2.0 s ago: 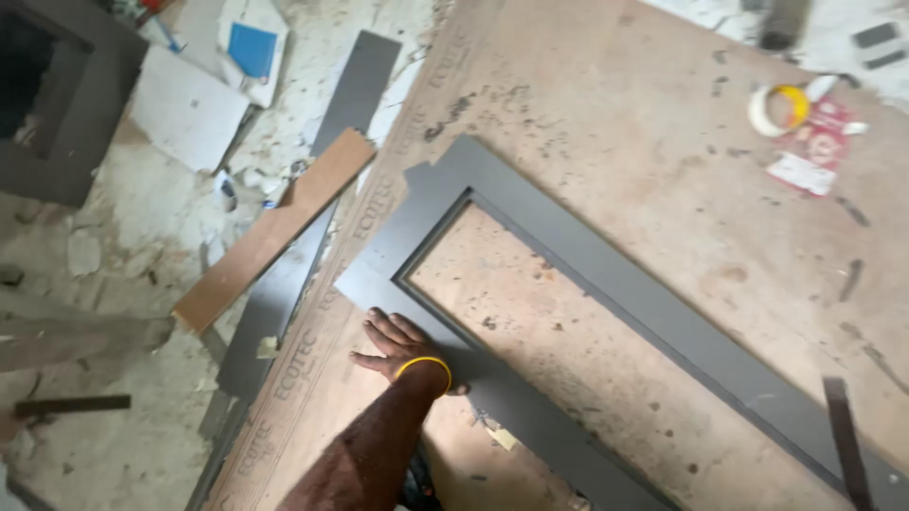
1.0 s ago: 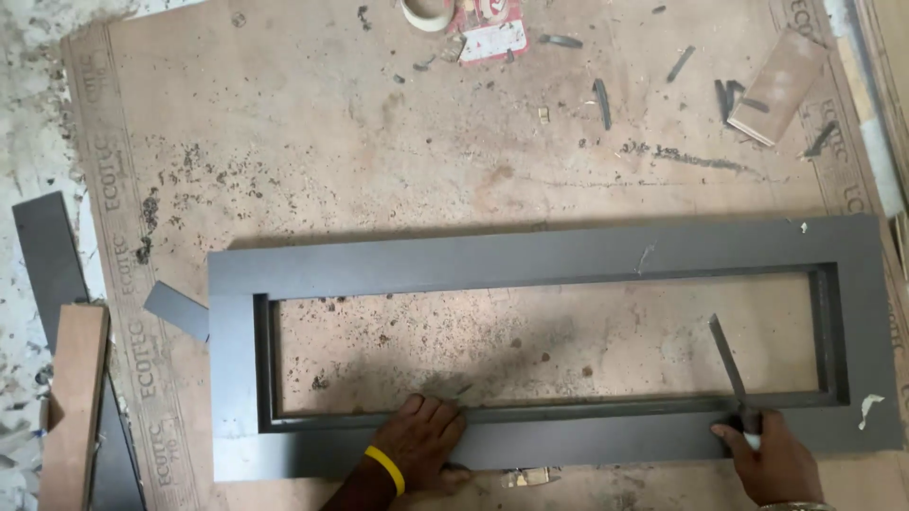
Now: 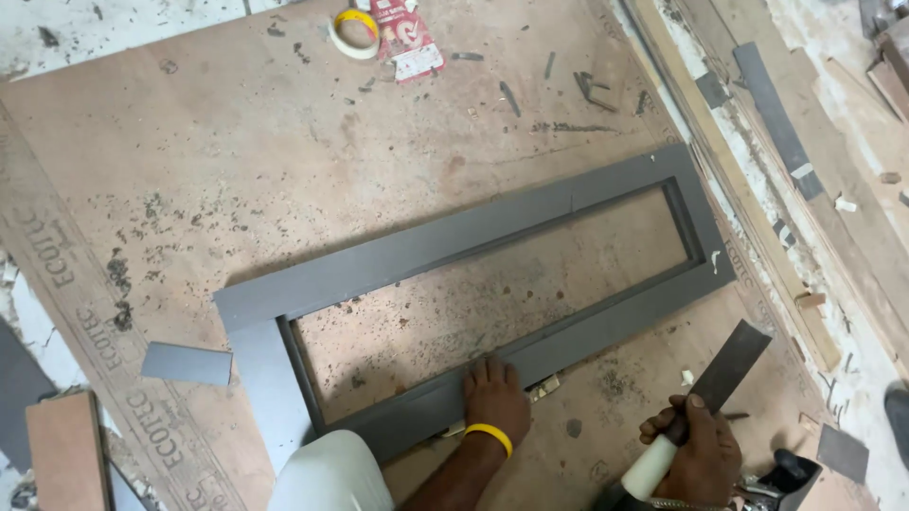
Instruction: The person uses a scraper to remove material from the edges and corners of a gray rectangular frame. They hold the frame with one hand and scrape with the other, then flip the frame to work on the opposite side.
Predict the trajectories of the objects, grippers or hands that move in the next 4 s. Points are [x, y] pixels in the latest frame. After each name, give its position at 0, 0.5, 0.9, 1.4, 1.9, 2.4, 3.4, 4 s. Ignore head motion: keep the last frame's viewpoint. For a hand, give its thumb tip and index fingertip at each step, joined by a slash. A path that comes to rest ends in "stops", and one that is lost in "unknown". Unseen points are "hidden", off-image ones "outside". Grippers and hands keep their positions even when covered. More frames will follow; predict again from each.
scraper chisel with white handle: [696, 407] [567, 382] [428, 401] [473, 364] [508, 351] [516, 358] [521, 359] [547, 343]
left hand: [518, 397]/[501, 366] [535, 405]/[509, 383] [394, 432]/[399, 409] [472, 376]/[468, 369] [498, 353]/[495, 346] [499, 378]/[496, 364] [508, 372]/[508, 358] [547, 343]/[540, 335]
right hand: [693, 402]/[675, 404] [552, 379]/[546, 386] [435, 394]/[442, 420] [483, 365]/[486, 385] [515, 348]/[515, 367] [520, 354]/[524, 370] [525, 354]/[532, 369] [549, 347]/[549, 359]

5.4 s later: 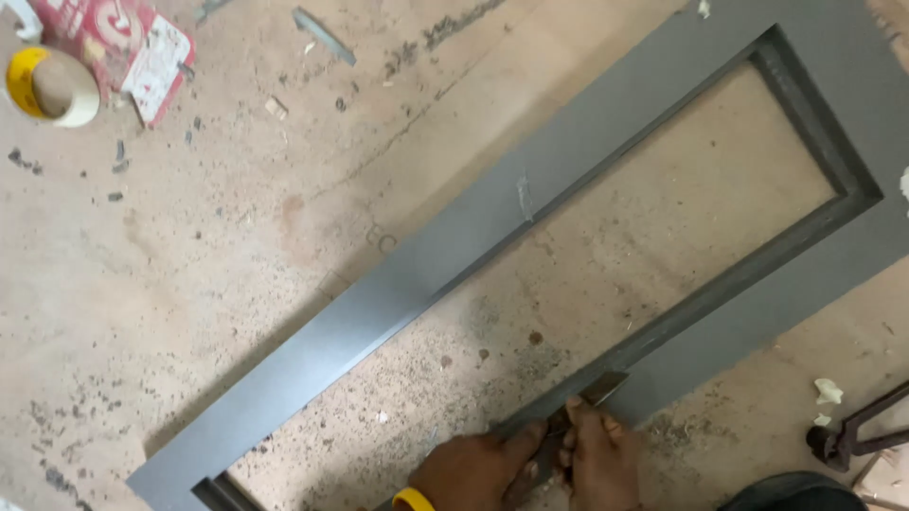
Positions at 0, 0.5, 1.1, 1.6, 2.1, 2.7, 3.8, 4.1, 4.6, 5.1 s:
gray rectangular frame: [447, 248] [447, 248] [447, 248] [447, 248] [447, 248] [447, 248] [447, 248] [447, 248] [494, 242] [446, 283]
scraper chisel with white handle: [562, 422] [576, 399] [593, 397] [618, 383] [622, 388] [652, 372] [726, 338] [721, 381] [794, 377] [736, 424]
left hand: [525, 472]/[533, 425] [546, 458]/[548, 416] [559, 449]/[565, 405] [585, 442]/[588, 396] [588, 437]/[596, 389] [623, 425]/[625, 381] [708, 391]/[707, 350] [685, 435]/[686, 378] [478, 326]/[440, 264] [427, 366]/[397, 317]
right hand: [574, 393]/[579, 429] [578, 387]/[576, 420] [605, 374]/[599, 404] [621, 371]/[606, 397] [636, 364]/[628, 394] [655, 357]/[641, 383] [744, 327]/[724, 348] [725, 353]/[718, 354] [775, 348]/[784, 359] [726, 394]/[739, 395]

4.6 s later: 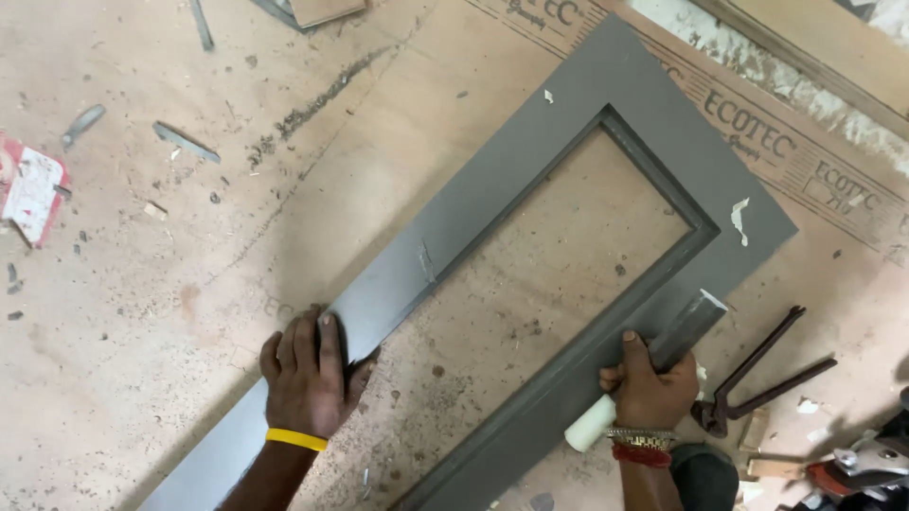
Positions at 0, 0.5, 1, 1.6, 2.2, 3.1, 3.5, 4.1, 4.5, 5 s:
gray rectangular frame: [384, 295] [341, 349] [318, 381] [297, 395] [312, 388] stops
scraper chisel with white handle: [653, 362] [615, 417] [611, 421] [690, 441] outside [542, 436] [533, 440] [548, 411] [531, 420] [562, 400]
left hand: [375, 378]/[325, 327] [329, 429]/[287, 387] [317, 446]/[269, 411] [612, 464]/[578, 420] outside outside/[502, 459] [513, 508]/[508, 454] [530, 475]/[525, 428] [514, 483]/[512, 432] [537, 474]/[533, 417]
right hand: [633, 340]/[644, 347] [597, 391]/[611, 389] [585, 400]/[598, 406] [705, 417]/[683, 413] [473, 487]/outside [534, 415]/[539, 457] [542, 410]/[554, 447] [558, 380]/[568, 418] [552, 388]/[566, 424] [571, 378]/[581, 415]

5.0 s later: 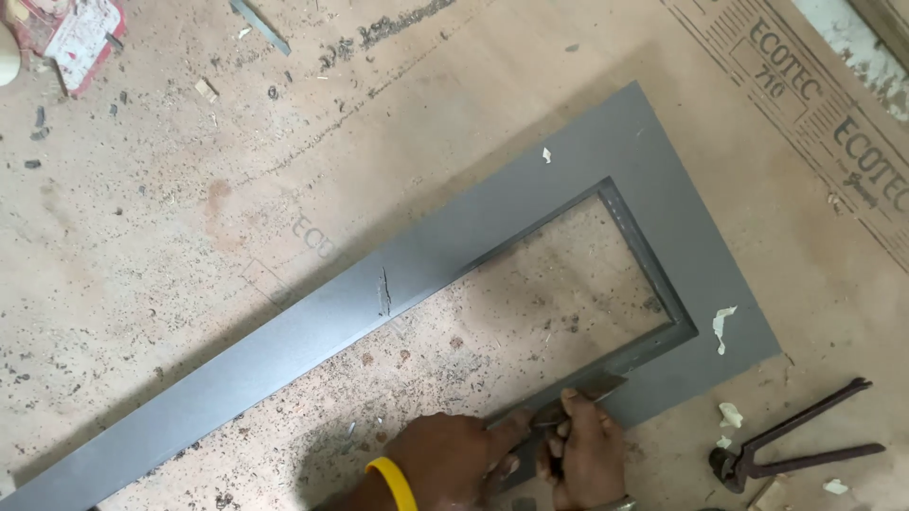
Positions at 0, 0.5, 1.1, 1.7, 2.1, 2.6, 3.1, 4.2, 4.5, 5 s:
gray rectangular frame: [310, 329] [310, 329] [310, 329] [310, 329] [310, 329] [298, 314] [301, 321] [282, 329] [280, 330] [269, 330]
scraper chisel with white handle: [554, 412] [603, 395] [634, 384] outside outside [757, 424] [750, 393] [736, 373] [715, 343] [718, 325]
left hand: [511, 477]/[520, 419] [550, 460]/[557, 405] [594, 437]/[597, 395] [740, 450]/[720, 364] [697, 412]/[687, 369] [449, 263]/[414, 189] [452, 264]/[420, 197] [448, 264]/[417, 198] stops
right hand: [568, 392]/[568, 431] [608, 375]/[608, 412] [655, 361]/[646, 395] outside/[863, 500] outside [736, 457]/[754, 434] [737, 427]/[765, 383] [723, 397]/[750, 360] [699, 354]/[729, 316] [705, 361]/[732, 322]

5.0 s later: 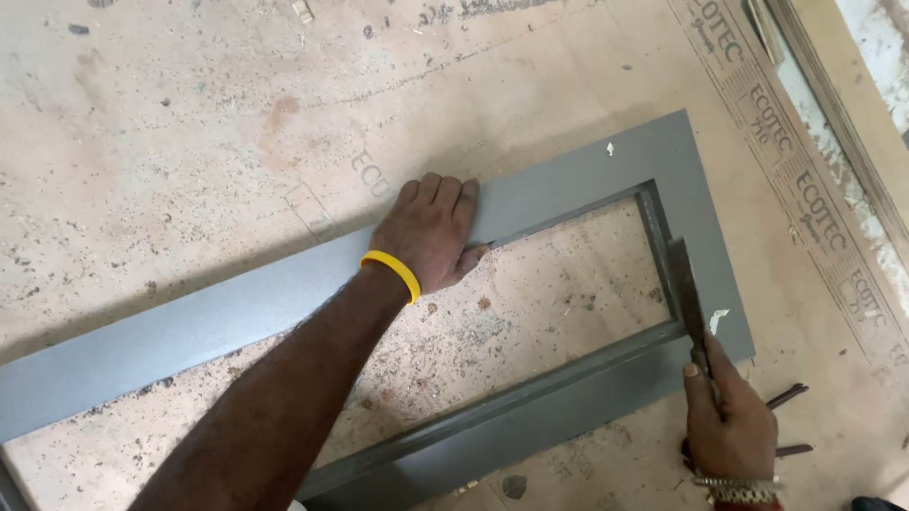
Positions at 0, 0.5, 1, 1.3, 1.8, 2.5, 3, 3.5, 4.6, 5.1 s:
gray rectangular frame: [298, 287] [296, 292] [295, 295] [295, 296] [289, 300] [281, 304] [279, 310] [273, 335] [361, 336] [361, 336]
scraper chisel with white handle: [697, 341] [692, 331] [695, 324] [685, 313] [689, 320] [678, 275] [689, 272] [771, 398] [872, 394] outside
left hand: [479, 254]/[465, 188] [478, 254]/[462, 188] [477, 254]/[461, 186] [476, 253]/[459, 186] [474, 251]/[460, 184] [472, 254]/[461, 187] [475, 250]/[460, 181] [479, 244]/[458, 177] [706, 323]/[675, 265] [754, 291]/[720, 258]
right hand: [688, 370]/[707, 340] [688, 360]/[708, 331] [687, 353]/[707, 323] [683, 344]/[704, 315] [679, 332]/[699, 304] [673, 304]/[695, 277] [688, 300]/[709, 265] [743, 416]/[747, 403] [855, 430]/[858, 408] outside

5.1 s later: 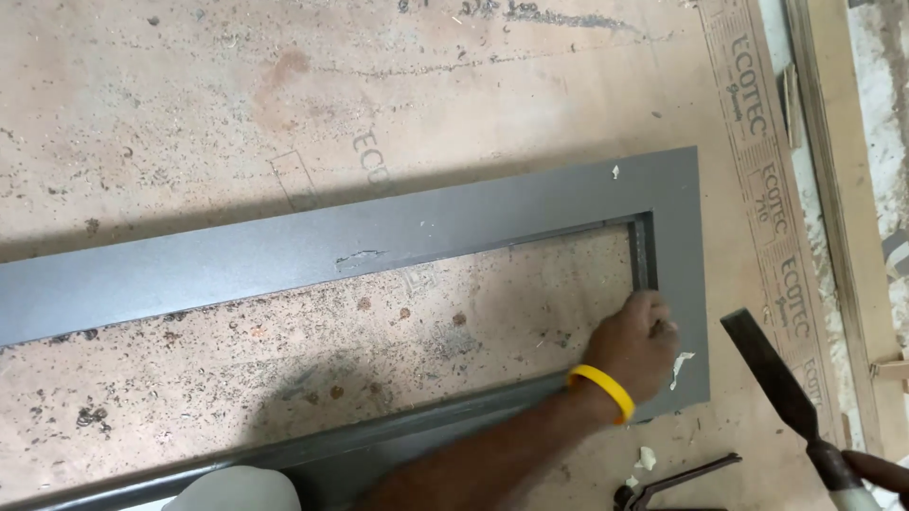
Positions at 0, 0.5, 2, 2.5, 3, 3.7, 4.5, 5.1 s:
gray rectangular frame: [284, 251] [284, 251] [220, 227] [214, 224] [200, 227] [207, 225] stops
scraper chisel with white handle: [814, 440] [735, 254] [635, 192] [619, 190] [606, 190] [611, 199] [616, 196] [611, 229]
left hand: [671, 326]/[646, 291] [694, 320]/[671, 288] [546, 232]/[520, 165] [546, 228]/[519, 160] stops
right hand: [830, 466]/[847, 465] [771, 244]/[779, 189] [635, 63]/[642, 75] [609, 60]/[623, 73] [587, 73]/[607, 88] [602, 62]/[612, 89] [609, 67]/[620, 113] [593, 129]/[604, 135]

